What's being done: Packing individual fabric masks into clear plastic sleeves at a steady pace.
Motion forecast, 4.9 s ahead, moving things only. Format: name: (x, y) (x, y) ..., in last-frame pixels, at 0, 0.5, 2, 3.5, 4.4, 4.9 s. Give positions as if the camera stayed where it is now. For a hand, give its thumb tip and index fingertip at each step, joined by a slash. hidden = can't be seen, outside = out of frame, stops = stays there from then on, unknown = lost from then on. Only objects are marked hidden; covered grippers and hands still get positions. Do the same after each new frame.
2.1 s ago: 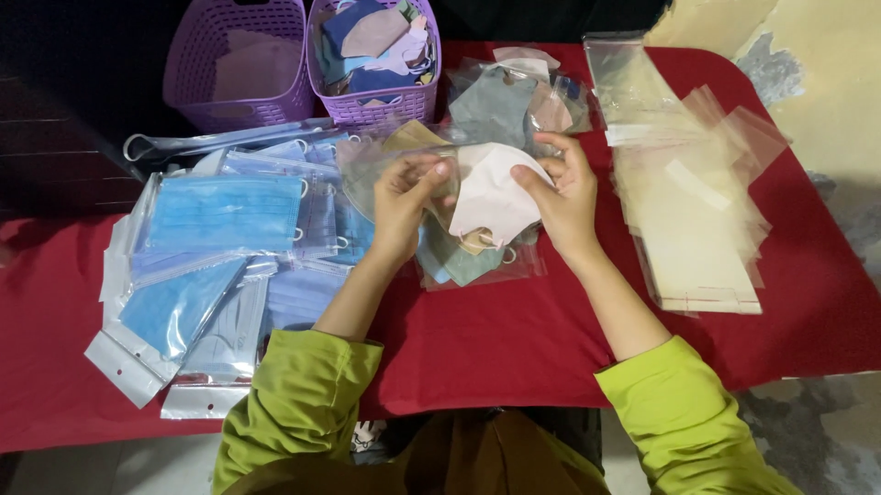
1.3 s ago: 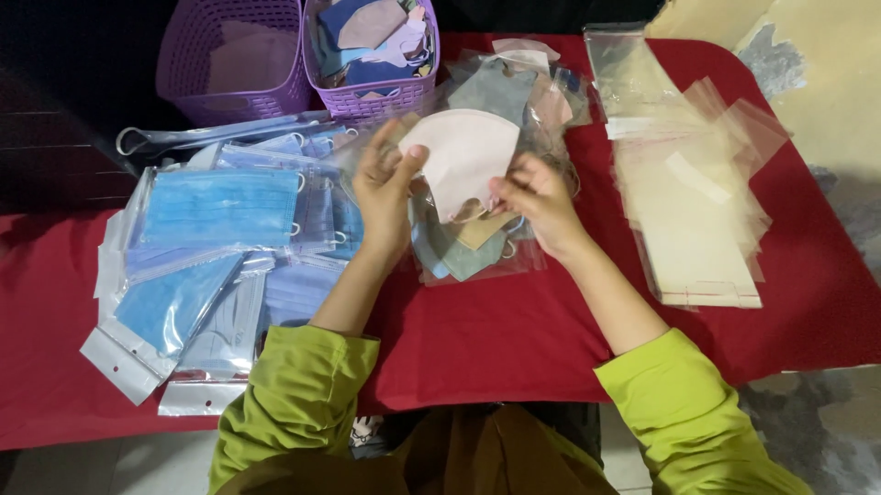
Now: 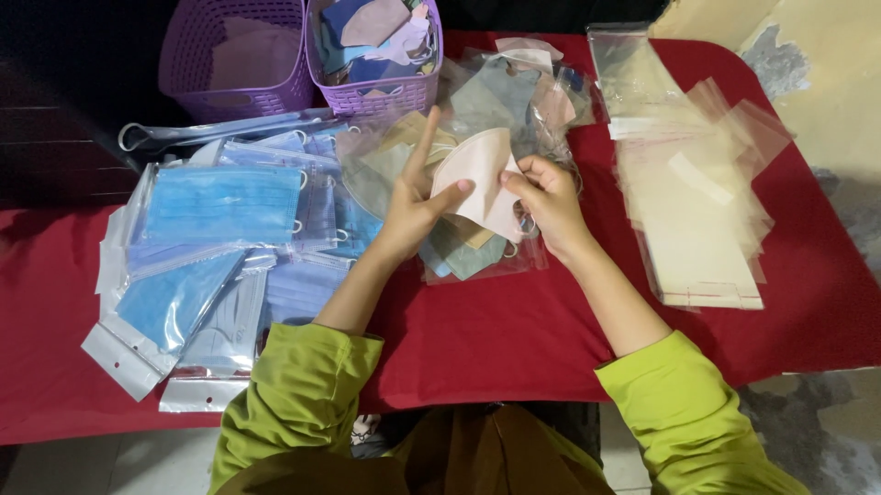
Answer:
pale pink fabric mask: (479, 179) (496, 182) (489, 175) (485, 166) (490, 164) (501, 153)
clear plastic sleeve: (475, 162) (491, 163) (487, 158) (488, 145) (492, 138) (497, 136)
left hand: (463, 183)/(425, 110) (483, 204)/(474, 139) (475, 191)/(475, 198) (458, 170)/(446, 129) (474, 181)/(456, 126) (485, 199)/(483, 193)
right hand: (502, 175)/(505, 178) (502, 168)/(518, 170) (505, 170)/(507, 169) (488, 180)/(496, 170) (495, 180)/(506, 183) (516, 162)/(518, 166)

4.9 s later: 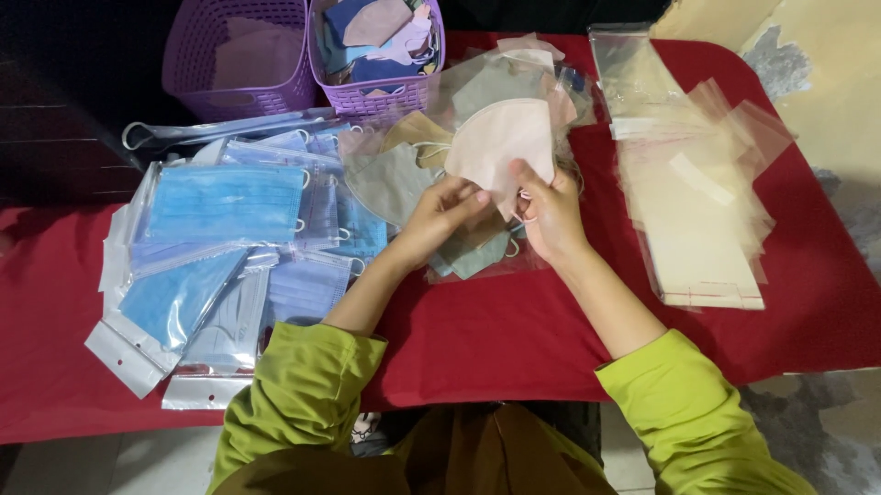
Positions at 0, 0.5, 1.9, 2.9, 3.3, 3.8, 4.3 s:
left hand: (486, 198)/(485, 192) (480, 182)/(481, 210) (494, 222)/(506, 224) (507, 210)/(492, 202) (495, 193)/(481, 186) (518, 219)/(510, 209) (503, 207)/(501, 208)
right hand: (517, 161)/(520, 165) (509, 166)/(509, 172) (536, 148)/(510, 159) (505, 183)/(505, 174) (496, 189)/(509, 177) (502, 169)/(514, 162) (500, 180)/(513, 164)

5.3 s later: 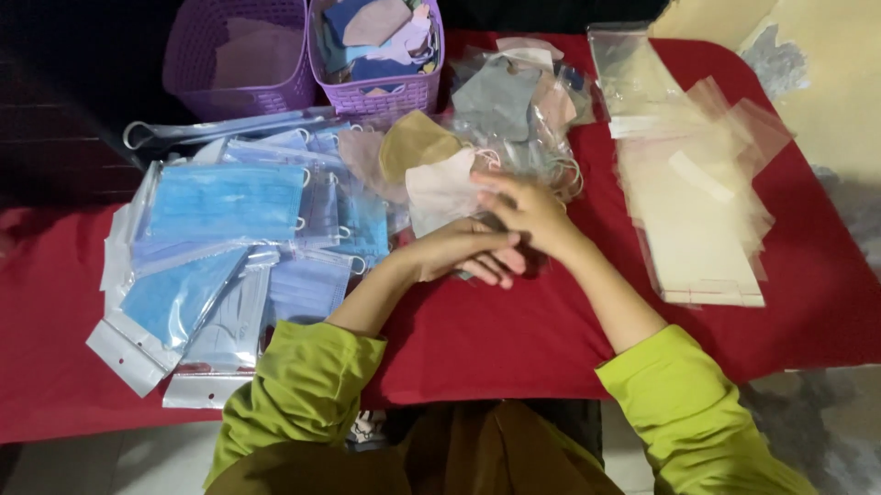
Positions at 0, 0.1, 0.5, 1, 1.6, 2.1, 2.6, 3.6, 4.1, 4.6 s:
pale pink fabric mask: (443, 193) (445, 184) (410, 239) stops
clear plastic sleeve: (447, 195) (445, 189) (455, 216) stops
navy blue fabric mask: (379, 69) (379, 69) (379, 69) (412, 62) (447, 99) (453, 188) (443, 178) (433, 193) stops
clear plastic sleeve: hidden hidden hidden hidden (669, 182) (659, 191) (564, 133) (481, 193) (495, 131) (461, 174)
left hand: (517, 234)/(522, 257) (501, 230)/(513, 237) (386, 44)/(395, 27) (373, 60)/(368, 62) (408, 103)/(415, 71) (444, 190)/(437, 161) (472, 182)/(451, 151) (421, 154)/(437, 133) (508, 224)/(478, 150) (430, 159)/(428, 156)
right hand: (479, 195)/(470, 179) (492, 225)/(476, 208) (475, 209)/(476, 213) (479, 204)/(481, 202) (629, 156)/(652, 143) (645, 173)/(654, 170) (548, 149)/(549, 150) (517, 173)/(532, 170) (501, 167)/(522, 182) (509, 165)/(499, 177)

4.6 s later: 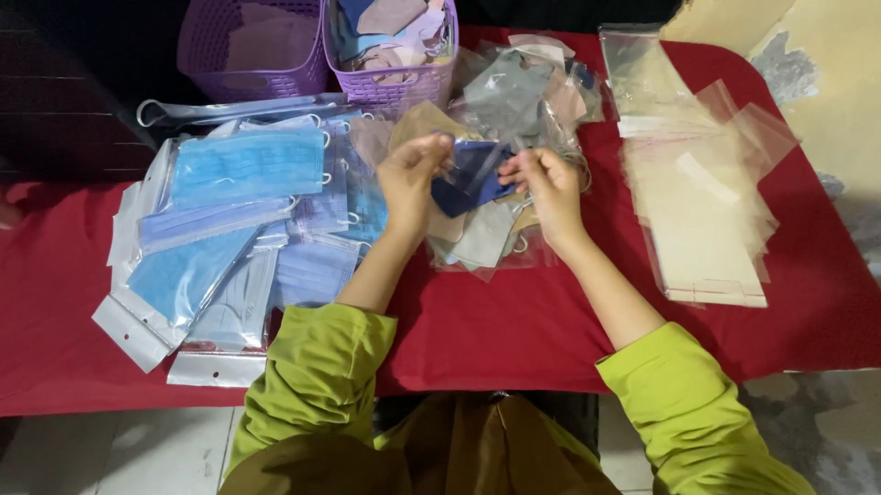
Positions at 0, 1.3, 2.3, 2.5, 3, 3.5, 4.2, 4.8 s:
navy blue fabric mask: (471, 176) (515, 127) (548, 107) (539, 112) (541, 121) (516, 124) (509, 125) (488, 151)
clear plastic sleeve: (478, 158) (414, 143) (426, 145) (430, 152) (440, 158) (478, 144) (431, 156) (419, 146)
left hand: (447, 142)/(443, 139) (428, 130)/(422, 127) (416, 128)/(419, 132) (414, 130)/(423, 136) (446, 140)/(437, 159) (456, 151)/(462, 125) (454, 159)/(447, 129) (408, 128)/(402, 146)
right hand: (525, 151)/(514, 163) (539, 143)/(543, 138) (563, 131)/(564, 133) (558, 138)/(558, 138) (551, 142)/(541, 122) (534, 151)/(531, 145) (529, 170)/(516, 164) (513, 154)/(521, 149)

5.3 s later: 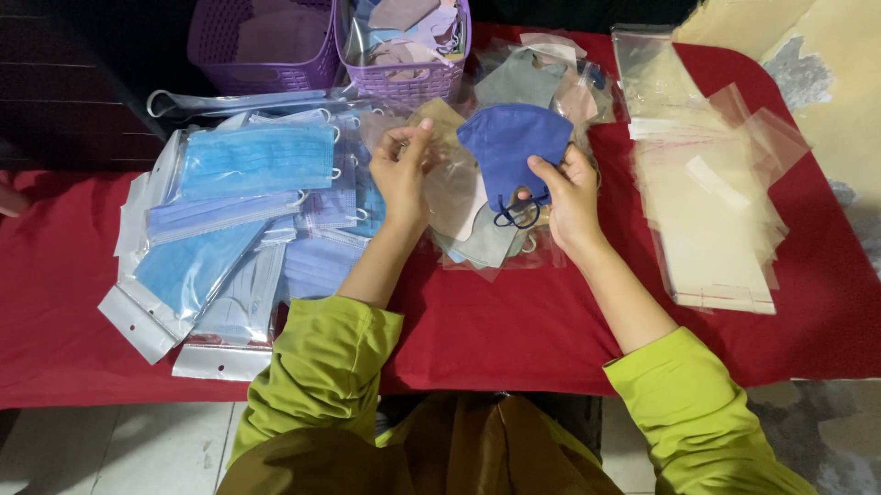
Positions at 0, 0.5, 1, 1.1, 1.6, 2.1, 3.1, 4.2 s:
navy blue fabric mask: (515, 148) (505, 148) (487, 170) (491, 168) (493, 168) (483, 153) (492, 151) (491, 141)
clear plastic sleeve: (438, 142) (462, 130) (476, 151) (490, 149) (492, 146) (485, 139) (492, 134) (496, 124)
left hand: (425, 124)/(418, 134) (466, 137)/(450, 117) (487, 151)/(471, 115) (489, 156)/(475, 118) (496, 172)/(470, 108) (483, 147)/(445, 93) (481, 146)/(475, 145) (481, 135)/(478, 143)
right hand: (528, 151)/(538, 149) (517, 162)/(521, 155) (501, 177)/(509, 168) (501, 172)/(516, 160) (505, 180)/(548, 124) (519, 167)/(538, 152) (520, 160)/(521, 149) (517, 163)/(518, 154)

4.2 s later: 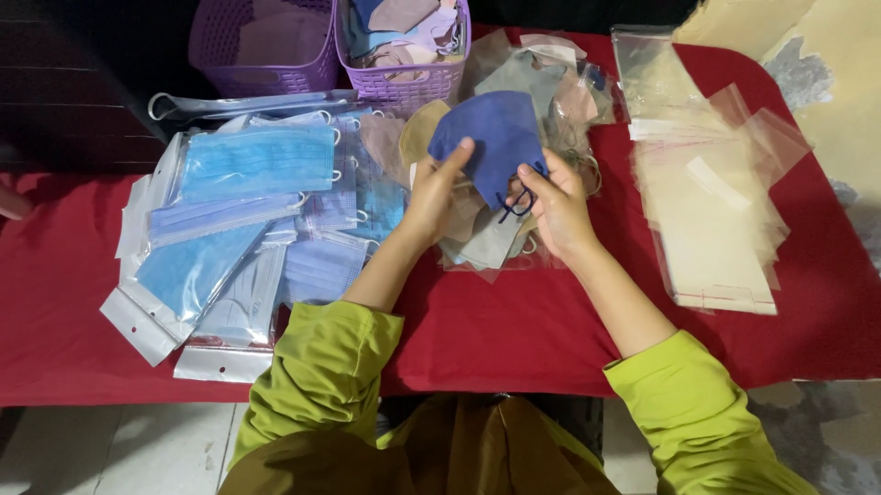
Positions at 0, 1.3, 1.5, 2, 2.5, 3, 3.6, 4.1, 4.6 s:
navy blue fabric mask: (490, 140) (504, 147) (512, 144) (516, 135) (511, 141) (510, 142) (518, 144) (508, 152) (467, 135)
clear plastic sleeve: (496, 124) (507, 127) (514, 125) (516, 115) (517, 126) (515, 130) (519, 140) (512, 148) (475, 135)
left hand: (481, 135)/(478, 143) (505, 175)/(488, 160) (519, 179)/(500, 160) (509, 184)/(505, 196) (521, 206)/(522, 218) (512, 164)/(511, 160) (530, 187)/(514, 182) (497, 154)/(491, 164) (433, 143)/(463, 156)
right hand: (517, 163)/(517, 153) (521, 168)/(527, 169) (530, 159)/(534, 163) (533, 153)/(534, 156) (533, 154)/(534, 155) (530, 156)/(529, 146) (534, 159)/(541, 153) (525, 160)/(529, 157) (530, 156)/(536, 124)

